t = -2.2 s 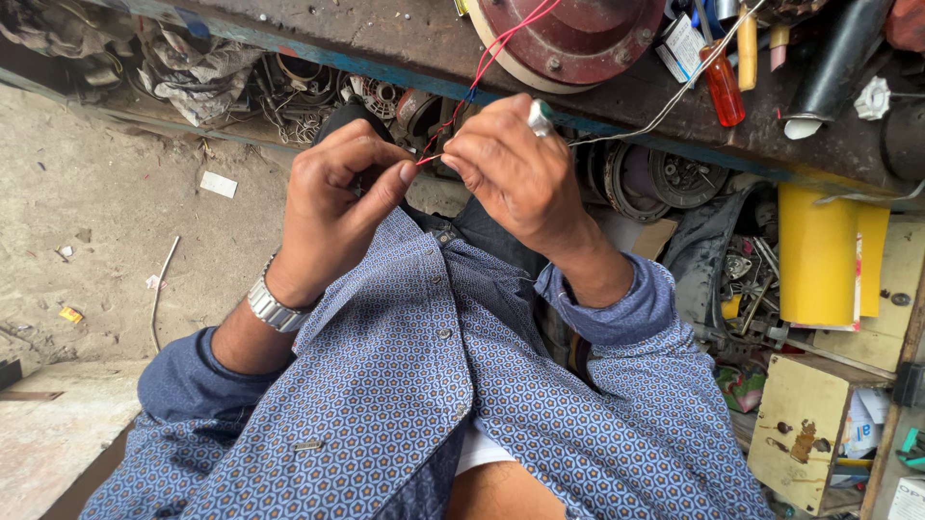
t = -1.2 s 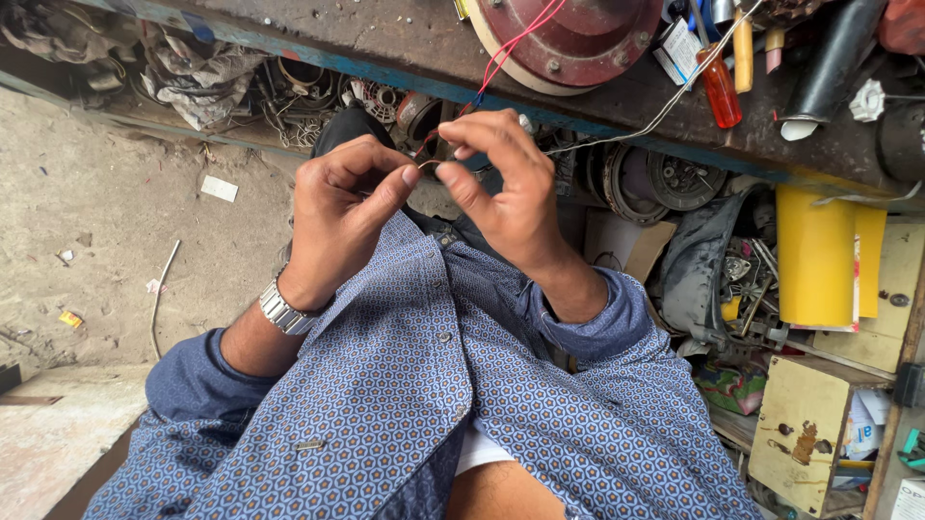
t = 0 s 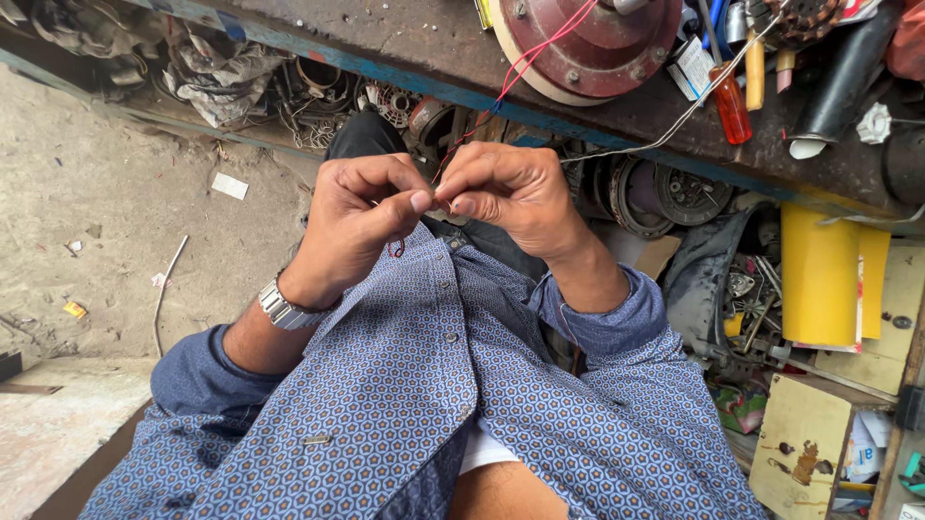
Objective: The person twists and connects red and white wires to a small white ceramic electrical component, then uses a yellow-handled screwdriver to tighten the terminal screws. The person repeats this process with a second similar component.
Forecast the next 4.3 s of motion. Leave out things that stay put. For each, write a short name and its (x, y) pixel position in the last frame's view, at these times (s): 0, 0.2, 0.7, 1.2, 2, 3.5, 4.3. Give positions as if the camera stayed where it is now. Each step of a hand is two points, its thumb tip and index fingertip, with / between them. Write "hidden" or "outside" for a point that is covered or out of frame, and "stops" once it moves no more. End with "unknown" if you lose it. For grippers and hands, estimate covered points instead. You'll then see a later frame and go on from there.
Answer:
left hand: (422, 197)/(424, 210) (421, 194)/(423, 208) (423, 192)/(424, 205) (424, 188)/(427, 200) (439, 197)/(430, 151) (441, 187)/(436, 176) (448, 183)/(441, 177)
right hand: (456, 206)/(445, 191) (452, 215)/(445, 194) (444, 203)/(447, 190) (444, 195)/(445, 179) (451, 181)/(458, 173) (458, 194)/(464, 168) (470, 190)/(463, 169)

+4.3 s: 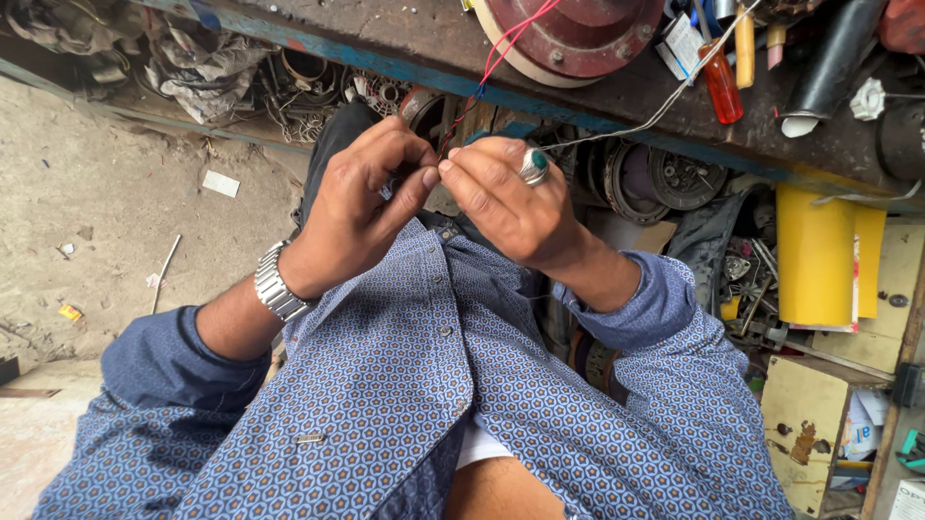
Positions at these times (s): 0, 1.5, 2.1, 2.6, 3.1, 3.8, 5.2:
red electrical wires: (454, 124) (448, 121) (456, 113) (461, 108) (452, 141) (456, 123) (458, 95)
white plug base with brass terminals: hidden hidden hidden outside outside (426, 59) (428, 92)
left hand: (432, 175)/(426, 169) (425, 176)/(426, 168) (410, 160)/(408, 159) (442, 163)/(448, 153) outside (424, 85)/(409, 29) (433, 116)/(409, 75)
right hand: (455, 182)/(447, 160) (442, 170)/(451, 156) (476, 186)/(489, 170) (443, 180)/(449, 149) (493, 177)/(499, 166) (496, 167)/(506, 150) (471, 124)/(477, 109)

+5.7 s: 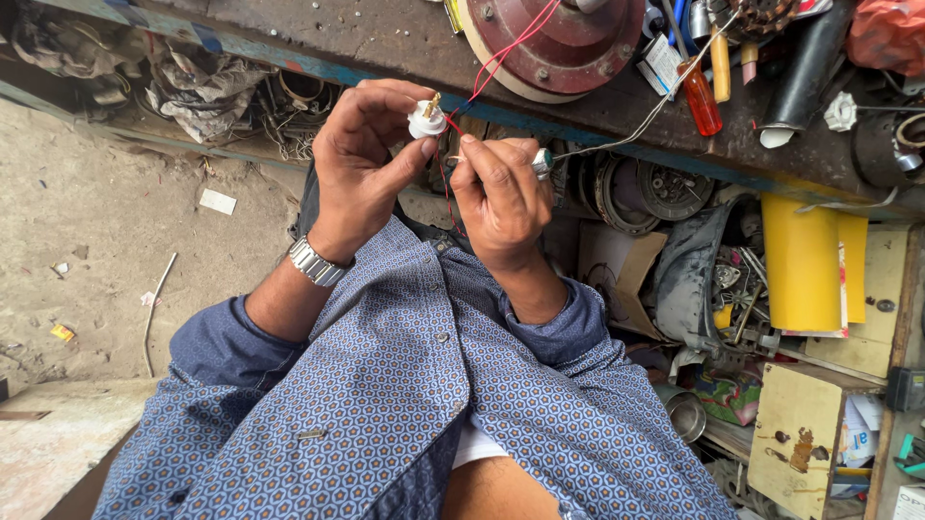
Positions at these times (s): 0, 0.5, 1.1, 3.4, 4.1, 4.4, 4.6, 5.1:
red electrical wires: (451, 121) (447, 129) (448, 123) (401, 126) (652, 293) (523, 164) (427, 138) (415, 143)
white plug base with brass terminals: (426, 120) (424, 120) (428, 126) (339, 121) (587, 296) (452, 193) (351, 170) (343, 165)
yellow-handled screwdriver: (454, 14) (454, 14) (454, 14) hidden (722, 346) (553, 215) (455, 193) (438, 196)
left hand: (434, 145)/(412, 107) (430, 141)/(416, 107) (432, 145)/(426, 110) (355, 138)/(313, 99) (586, 307)/(593, 275) (454, 209)/(456, 178) (363, 185)/(347, 150) (362, 178)/(338, 149)
right hand: (461, 149)/(466, 135) (453, 156)/(456, 144) (446, 156)/(449, 134) outside (709, 338)/(717, 338) (540, 226)/(556, 205) (453, 209)/(450, 190) (436, 215)/(431, 196)

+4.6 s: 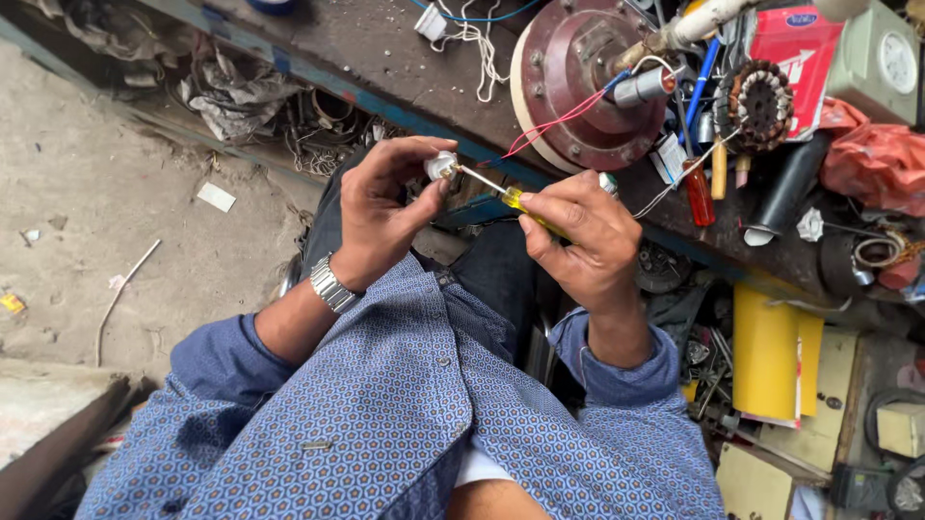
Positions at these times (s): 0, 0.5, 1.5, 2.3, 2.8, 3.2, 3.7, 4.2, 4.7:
white plug base with brass terminals: (441, 168) (437, 162) (447, 161) (450, 168) (459, 172) (465, 176) (464, 177) (465, 181) (460, 190)
yellow-handled screwdriver: (523, 204) (510, 203) (521, 203) (520, 202) (515, 205) (530, 217) (527, 219) (511, 214) (521, 224)
left hand: (443, 184)/(438, 151) (445, 177)/(432, 148) (446, 181)/(441, 156) (447, 182)/(449, 160) (454, 185)/(457, 164) (459, 187)/(463, 167) (459, 189)/(463, 169) (461, 195)/(466, 174) (461, 210)/(473, 185)
right hand: (525, 216)/(530, 197) (512, 218)/(517, 199) (513, 210)/(530, 190) (508, 204)/(520, 192) (506, 202)/(521, 197) (504, 223)/(521, 202) (502, 220)/(520, 198) (505, 213)/(510, 208) (504, 229)/(505, 218)

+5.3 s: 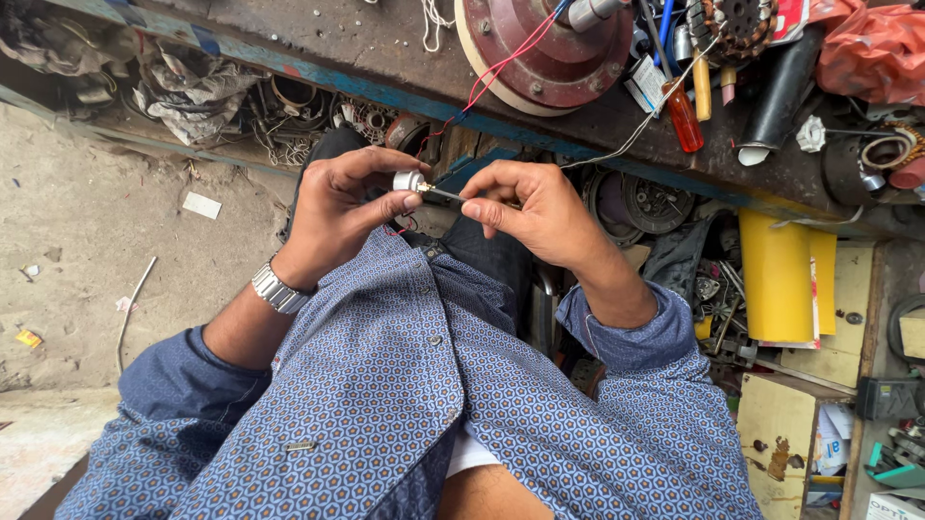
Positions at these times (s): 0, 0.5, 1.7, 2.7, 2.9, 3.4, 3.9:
yellow-handled screwdriver: (474, 202) (487, 183) (494, 177) (490, 208) (485, 204) stops
left hand: (416, 199)/(420, 167) (405, 184)/(403, 161) (422, 209)/(420, 172) (401, 186)/(407, 152) (409, 192)/(414, 159) stops
right hand: (468, 210)/(465, 201) (466, 195)/(469, 160) (475, 190)/(478, 171) (476, 216)/(478, 191) (475, 217)/(477, 190) stops

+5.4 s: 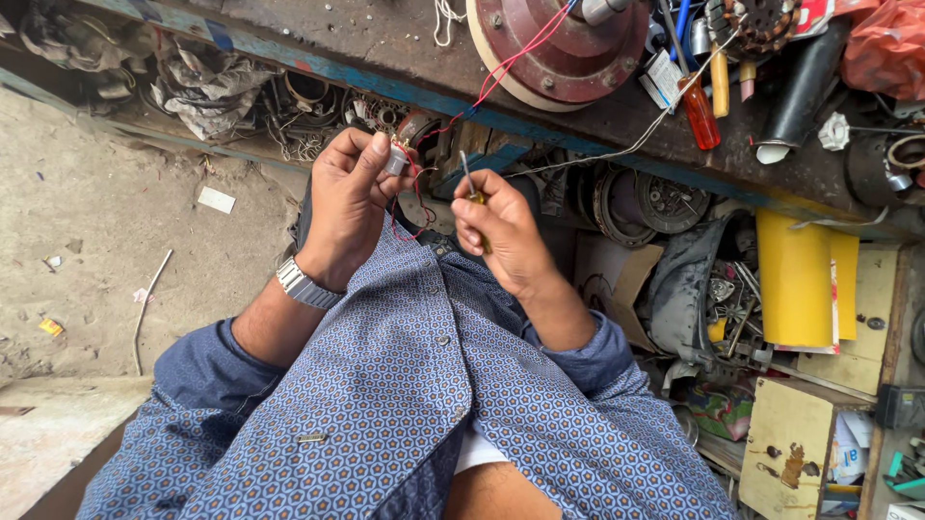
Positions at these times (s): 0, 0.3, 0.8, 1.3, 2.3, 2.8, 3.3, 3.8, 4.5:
white plug base with brass terminals: (396, 159) (405, 168) (409, 176) (419, 194) (417, 169) (387, 144) (400, 154) (399, 164) (400, 176)
yellow-handled screwdriver: (477, 201) (458, 190) (459, 199) (471, 209) (470, 196) (486, 202) (478, 198) (484, 199) (448, 197)
white plug cap: hidden hidden hidden outside (339, 41) stops
left hand: (379, 137)/(384, 152) (389, 152)/(393, 157) (397, 152)/(385, 140) (356, 2)/outside (414, 177)/(425, 153) (390, 145)/(404, 113) (407, 165)/(415, 129) (409, 179)/(411, 136) (404, 182)/(408, 159)
right hand: (460, 204)/(462, 194) (432, 197)/(440, 177) (437, 199)/(438, 192) (455, 211)/(453, 204) (456, 197)/(454, 189) (478, 204)/(482, 174) (458, 202)/(465, 176) (464, 206)/(468, 181) (452, 214)/(452, 189)

